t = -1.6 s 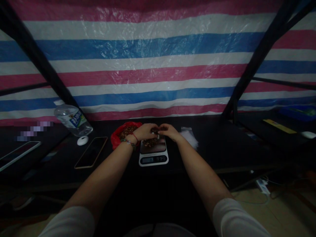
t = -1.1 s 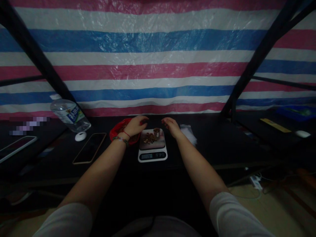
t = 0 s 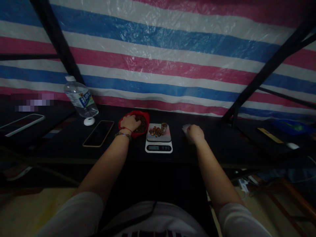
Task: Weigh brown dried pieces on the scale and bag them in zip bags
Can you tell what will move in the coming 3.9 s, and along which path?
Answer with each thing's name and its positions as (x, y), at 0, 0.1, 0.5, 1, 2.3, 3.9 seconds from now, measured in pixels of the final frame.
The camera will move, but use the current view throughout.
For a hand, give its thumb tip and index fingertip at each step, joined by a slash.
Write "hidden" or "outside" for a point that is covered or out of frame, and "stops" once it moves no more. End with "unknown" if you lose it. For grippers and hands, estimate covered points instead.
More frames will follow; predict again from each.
right hand: (188, 130)/(188, 131) (186, 129)/(187, 130) (184, 130)/(186, 131) (184, 130)/(185, 132) (174, 116)/(171, 115) (172, 119)/(168, 120)

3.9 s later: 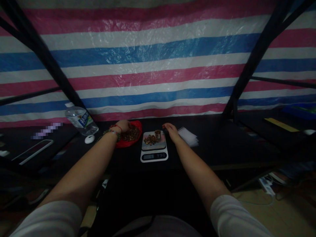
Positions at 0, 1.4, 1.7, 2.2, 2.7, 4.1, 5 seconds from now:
small clear zip bag: hidden hidden hidden hidden hidden (152, 152) (145, 150)
right hand: (165, 125)/(163, 127) (166, 124)/(164, 126) (166, 124)/(164, 126) (165, 125)/(163, 127) (166, 124)/(164, 126) (152, 147)/(152, 148) (147, 147)/(142, 142)

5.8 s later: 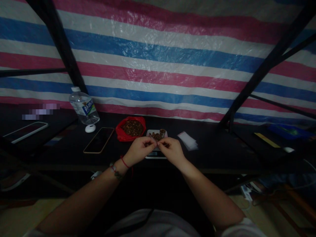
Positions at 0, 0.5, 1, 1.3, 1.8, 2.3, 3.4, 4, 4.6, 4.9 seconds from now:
small clear plastic cup: (162, 133) (162, 133) (162, 133) (162, 133) (164, 133) (163, 122) (156, 125) (164, 122) (167, 125) (169, 126)
small clear zip bag: (157, 147) (155, 144) (155, 144) (152, 147) (145, 140) (146, 129) (152, 127) (149, 124) (147, 123) (145, 122)
left hand: (157, 145)/(156, 149) (152, 146)/(152, 150) (158, 156)/(161, 138) (154, 157)/(157, 140) (150, 146)/(148, 137) (152, 133)/(150, 125) (158, 131)/(155, 125) (154, 127)/(152, 121) (151, 123)/(149, 117) (149, 121)/(146, 117)
right hand: (158, 144)/(156, 146) (161, 145)/(156, 146) (154, 150)/(152, 142) (151, 151)/(149, 146) (162, 135)/(165, 127) (161, 124)/(162, 120) (156, 127)/(155, 122) (164, 127)/(163, 117) (161, 129)/(160, 124) (147, 141)/(146, 136)

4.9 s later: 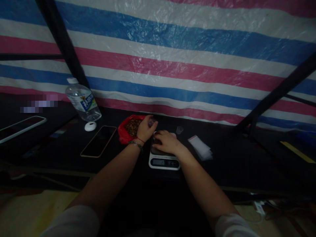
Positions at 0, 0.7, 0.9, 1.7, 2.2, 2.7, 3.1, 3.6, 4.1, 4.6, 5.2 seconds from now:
small clear zip bag: (151, 122) (156, 126) (157, 126) (157, 127) (159, 129) (159, 131) (159, 131) (156, 130) (157, 129) (157, 131) (160, 133)
portion of brown dried pieces: (157, 141) (163, 142) (163, 141) (162, 140) (165, 142) (165, 142) (165, 142) (165, 142) (164, 140) (163, 140) (163, 136)
left hand: (156, 123)/(153, 116) (162, 130)/(159, 119) (162, 132)/(160, 121) (161, 131)/(160, 122) (162, 135)/(163, 124) (163, 136)/(165, 127) (162, 136)/(165, 127) (162, 134)/(162, 126) (163, 134)/(162, 126) (163, 135)/(163, 127) (163, 137)/(164, 128)
right hand: (153, 146)/(152, 139) (164, 144)/(160, 142) (164, 142)/(161, 141) (164, 140)/(161, 140) (166, 129)/(164, 127) (161, 129)/(160, 128) (160, 131)/(157, 128) (167, 139)/(165, 132) (168, 144)/(166, 145) (167, 142)/(164, 139) (166, 133)/(163, 130)

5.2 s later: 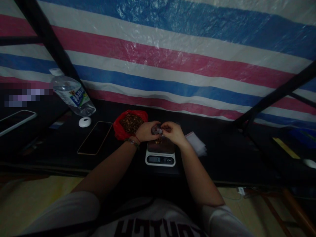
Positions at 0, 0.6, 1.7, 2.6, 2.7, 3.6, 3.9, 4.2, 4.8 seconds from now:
small clear zip bag: (157, 130) (155, 129) (149, 122) hidden hidden (147, 120) (150, 119) (148, 124) (149, 127)
left hand: (160, 135)/(161, 125) (159, 132)/(159, 125) (155, 124)/(152, 118) unknown
right hand: (162, 131)/(160, 128) (161, 127)/(156, 127) (150, 143)/(148, 137) (139, 142)/(137, 145) (138, 144)/(136, 146) (161, 131)/(159, 131) (159, 135)/(158, 132) (154, 141)/(154, 137) (159, 136)/(156, 136)

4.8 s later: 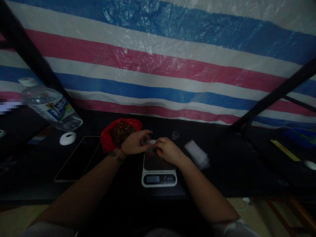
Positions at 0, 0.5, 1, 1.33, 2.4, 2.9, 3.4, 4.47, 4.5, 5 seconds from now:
small clear zip bag: (145, 140) (147, 142) (149, 146) (148, 145) (150, 143) (150, 145) (149, 145) (148, 140) (148, 141) (149, 145)
portion of brown dried pieces: hidden hidden hidden hidden (159, 151) (157, 143) hidden hidden hidden hidden
left hand: (151, 145)/(153, 135) (151, 146)/(154, 136) (154, 150)/(157, 143) (155, 148)/(157, 138) (155, 148)/(157, 139) (156, 149)/(156, 144) (155, 149)/(156, 142) (154, 144)/(155, 136) (154, 144)/(155, 136) (155, 148)/(157, 140)
right hand: (157, 149)/(153, 150) (157, 149)/(153, 150) (152, 145)/(148, 144) (155, 144)/(149, 143) (160, 150)/(157, 151) (156, 145)/(152, 145) (152, 146)/(148, 146) (158, 152)/(156, 152) (159, 151)/(156, 152) (153, 145)/(148, 143)

